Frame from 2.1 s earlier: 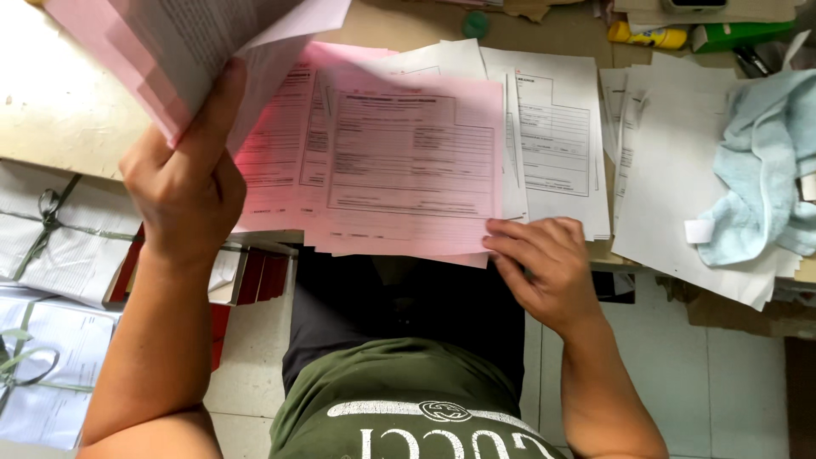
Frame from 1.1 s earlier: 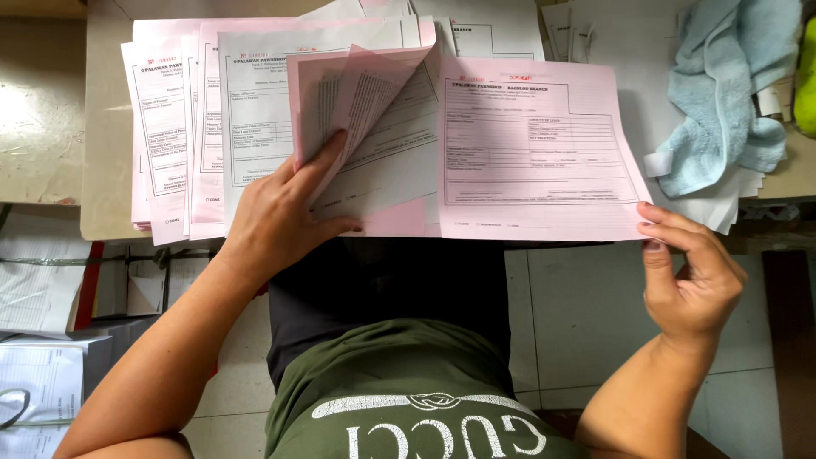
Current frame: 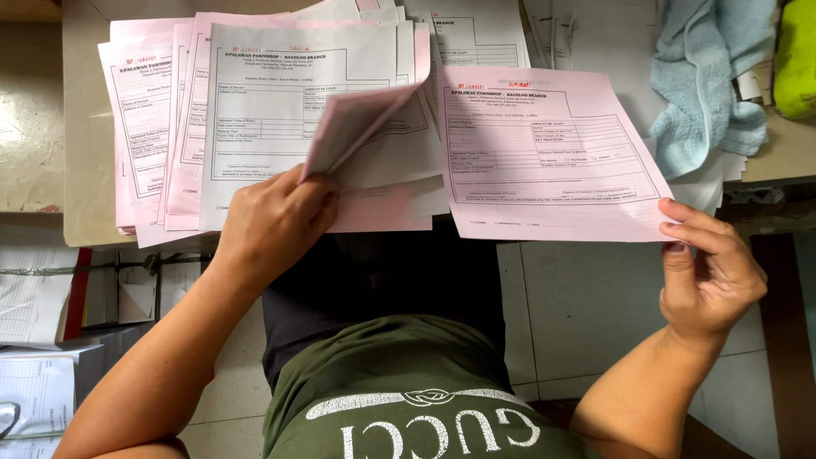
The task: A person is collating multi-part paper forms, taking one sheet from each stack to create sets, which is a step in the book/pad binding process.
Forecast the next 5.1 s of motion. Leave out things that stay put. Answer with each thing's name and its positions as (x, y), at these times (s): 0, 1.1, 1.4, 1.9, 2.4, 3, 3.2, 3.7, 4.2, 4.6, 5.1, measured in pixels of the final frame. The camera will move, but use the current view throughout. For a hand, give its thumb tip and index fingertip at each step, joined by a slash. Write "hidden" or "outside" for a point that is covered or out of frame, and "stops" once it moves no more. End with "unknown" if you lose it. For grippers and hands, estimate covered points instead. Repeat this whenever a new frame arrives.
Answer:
bundle of pink and white forms: (312, 115) (329, 124) (273, 81) (233, 73) (328, 120) (246, 45) (218, 39) (313, 129) (238, 80) (307, 115) (326, 127)
pink form sheet: (548, 153) (372, 198) hidden hidden hidden hidden hidden hidden hidden hidden hidden
pink form sheet: hidden hidden (342, 159) (372, 155) (573, 158) (490, 159) (403, 150) (374, 203) hidden hidden hidden
pink form sheet: hidden hidden hidden hidden hidden hidden hidden hidden (344, 160) (514, 145) (549, 159)
left hand: (325, 192)/(320, 197) (313, 203)/(326, 196) (247, 158)/(270, 113) (220, 165)/(268, 114) (365, 206)/(366, 159) (229, 119)/(248, 79) (202, 129)/(248, 81) (321, 215)/(325, 209) (223, 150)/(233, 113) (302, 196)/(349, 153) (354, 230)/(353, 198)
right hand: (676, 239)/(671, 232) (421, 188)/(435, 143) (396, 227)/(396, 202) (498, 212)/(484, 210) (684, 234)/(697, 243) (619, 229)/(612, 222) (526, 209)/(507, 203) (404, 189)/(413, 163) (428, 212)/(418, 226) (639, 230)/(623, 213) (662, 227)/(671, 236)

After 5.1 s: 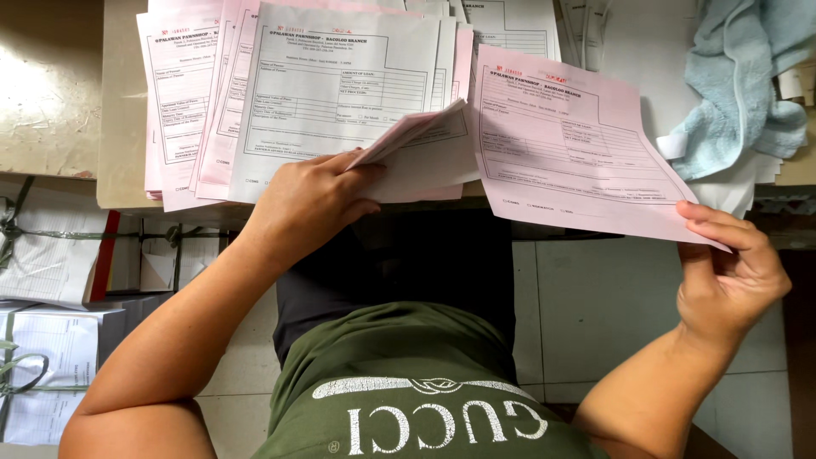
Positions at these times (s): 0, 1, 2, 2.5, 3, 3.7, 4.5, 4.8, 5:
bundle of pink and white forms: (351, 102) (313, 53) (344, 109) (265, 24) (358, 97) (315, 36) (324, 110) (298, 71) (259, 57)
pink form sheet: (574, 147) (574, 122) hidden hidden hidden hidden hidden hidden hidden
pink form sheet: hidden hidden hidden (392, 128) (587, 176) (499, 136) hidden hidden hidden
left hand: (372, 207)/(373, 176) (287, 124)/(291, 99) (355, 211)/(354, 189) (253, 123)/(297, 107) (391, 188)/(396, 169) (302, 110)/(298, 73) (355, 204)/(348, 186) (276, 154)/(232, 67) (245, 143)/(180, 38)
right hand: (689, 221)/(697, 230) (692, 188)/(702, 197) (429, 173)/(423, 174) (469, 205)/(454, 194) (730, 226)/(714, 206) (635, 192)/(622, 177) (412, 176)/(413, 187) (404, 194)/(401, 167) (416, 180)/(413, 184)

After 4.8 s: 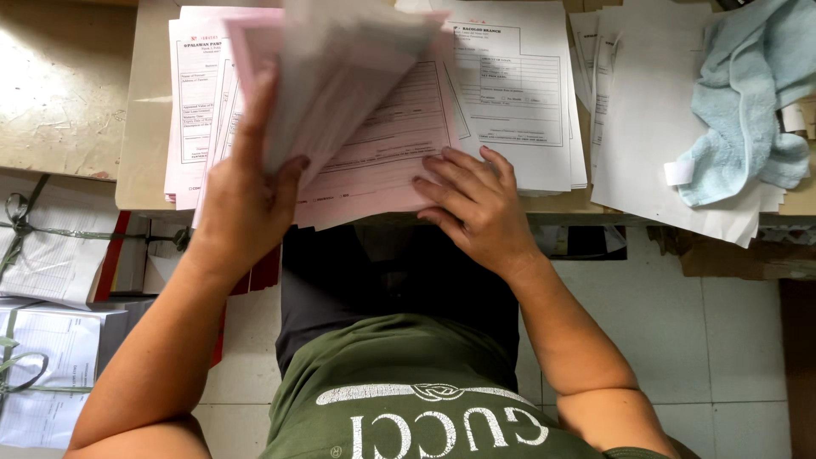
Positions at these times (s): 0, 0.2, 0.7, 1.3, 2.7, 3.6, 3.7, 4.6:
bundle of pink and white forms: (325, 89) (290, 75) (308, 62) (351, 110) (306, 53) (345, 87) (331, 45) (297, 36)
pink form sheet: (383, 153) (380, 144) (513, 134) (580, 127) hidden hidden hidden hidden
pink form sheet: hidden hidden hidden hidden (386, 133) (547, 138) (507, 135) hidden
left hand: (297, 165)/(266, 83) (269, 154)/(221, 55) (286, 152)/(339, 103) (373, 178)/(385, 165) (260, 154)/(328, 105) (347, 158)/(345, 155) (314, 119)/(311, 120) (260, 126)/(256, 82)
right hand: (416, 209)/(415, 183) (429, 196)/(426, 200) (610, 207)/(584, 206) (660, 209)/(638, 216) (455, 197)/(440, 198) (657, 219)/(652, 219) (620, 211)/(612, 209) (482, 200)/(506, 159)

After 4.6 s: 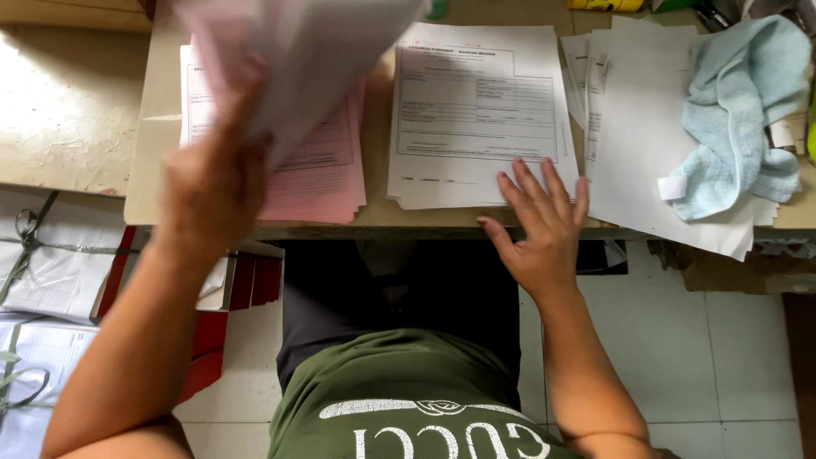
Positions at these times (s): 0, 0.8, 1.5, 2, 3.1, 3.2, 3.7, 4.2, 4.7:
bundle of pink and white forms: (300, 64) (281, 121) (340, 114) (324, 114) (276, 105) (338, 130) (329, 105) (269, 130) (269, 128)
white form sheet: hidden hidden (412, 168) (480, 114) hidden hidden hidden hidden hidden
white form sheet: hidden hidden hidden hidden (430, 154) (406, 178) (481, 118) (485, 124) hidden
left hand: (264, 146)/(260, 107) (284, 202)/(305, 196) (357, 197)/(371, 189) (293, 173)/(336, 177) (290, 190)/(300, 178) (348, 216)/(350, 218) (278, 193)/(287, 191) (262, 214)/(272, 210) (283, 212)/(275, 204)
right hand: (477, 216)/(499, 177) (499, 206)/(500, 180) (445, 228)/(437, 218) (493, 213)/(499, 184) (457, 226)/(447, 212) (428, 233)/(416, 226) (484, 214)/(504, 177) (502, 214)/(497, 201) (472, 211)/(467, 202)

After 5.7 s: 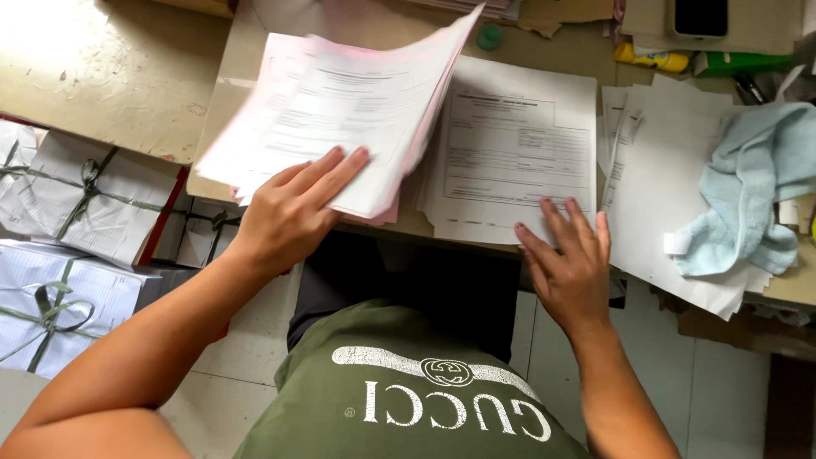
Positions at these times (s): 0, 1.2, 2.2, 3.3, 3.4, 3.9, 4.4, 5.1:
bundle of pink and white forms: (351, 121) (322, 118) (388, 157) (323, 131) (317, 121) (377, 150) (324, 142) (361, 118)
white form sheet: hidden (481, 152) (537, 146) hidden hidden hidden hidden hidden
white form sheet: hidden hidden hidden (507, 150) (488, 159) (518, 159) (516, 155) hidden
left hand: (350, 196)/(358, 190) (334, 178)/(334, 171) (380, 220)/(406, 206) (324, 200)/(331, 193) (323, 176)/(329, 172) (368, 213)/(405, 177) (353, 236)/(352, 221) (349, 190)/(358, 191)
right hand: (521, 244)/(517, 227) (479, 229)/(473, 221) (472, 237)/(494, 208) (515, 235)/(507, 223) (498, 238)/(491, 230) (494, 239)/(520, 205) (517, 247)/(510, 235) (454, 250)/(449, 236)

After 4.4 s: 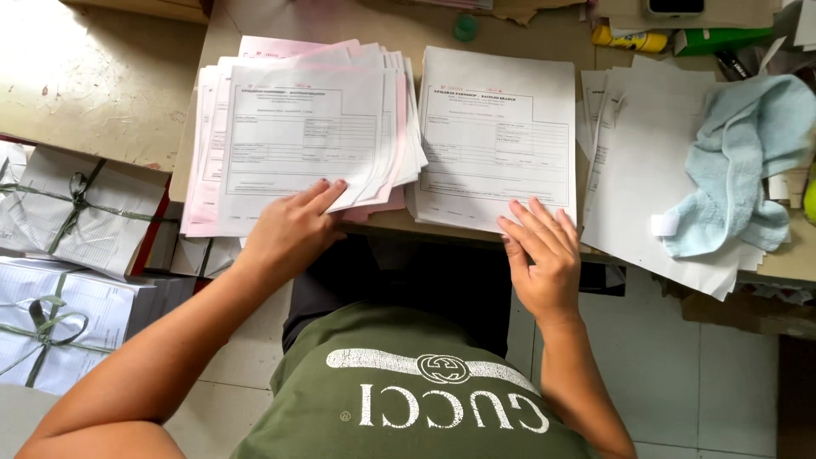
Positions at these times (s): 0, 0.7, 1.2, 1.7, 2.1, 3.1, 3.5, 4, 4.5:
bundle of pink and white forms: (306, 140) (338, 113) (387, 81) (313, 135) (382, 122) (311, 137) (387, 163) (314, 112) (302, 121)
white form sheet: hidden (427, 158) (499, 148) (497, 149) hidden hidden hidden hidden hidden
white form sheet: hidden hidden hidden hidden (425, 201) (498, 143) hidden hidden hidden
white form sheet: hidden hidden hidden hidden hidden hidden (459, 203) (493, 139) hidden
left hand: (340, 233)/(339, 218) (331, 186)/(339, 186) (307, 176)/(361, 151) (336, 222)/(341, 207) (372, 219)/(364, 223) (318, 207)/(316, 205) (408, 249)/(400, 238) (312, 184)/(319, 183) (311, 187)/(317, 183)
right hand: (503, 235)/(497, 224) (440, 241)/(434, 227) (487, 240)/(507, 205) (507, 235)/(498, 220) (437, 246)/(423, 235) (501, 235)/(502, 225) (436, 249)/(431, 239) (507, 238)/(511, 216) (474, 237)/(465, 225)

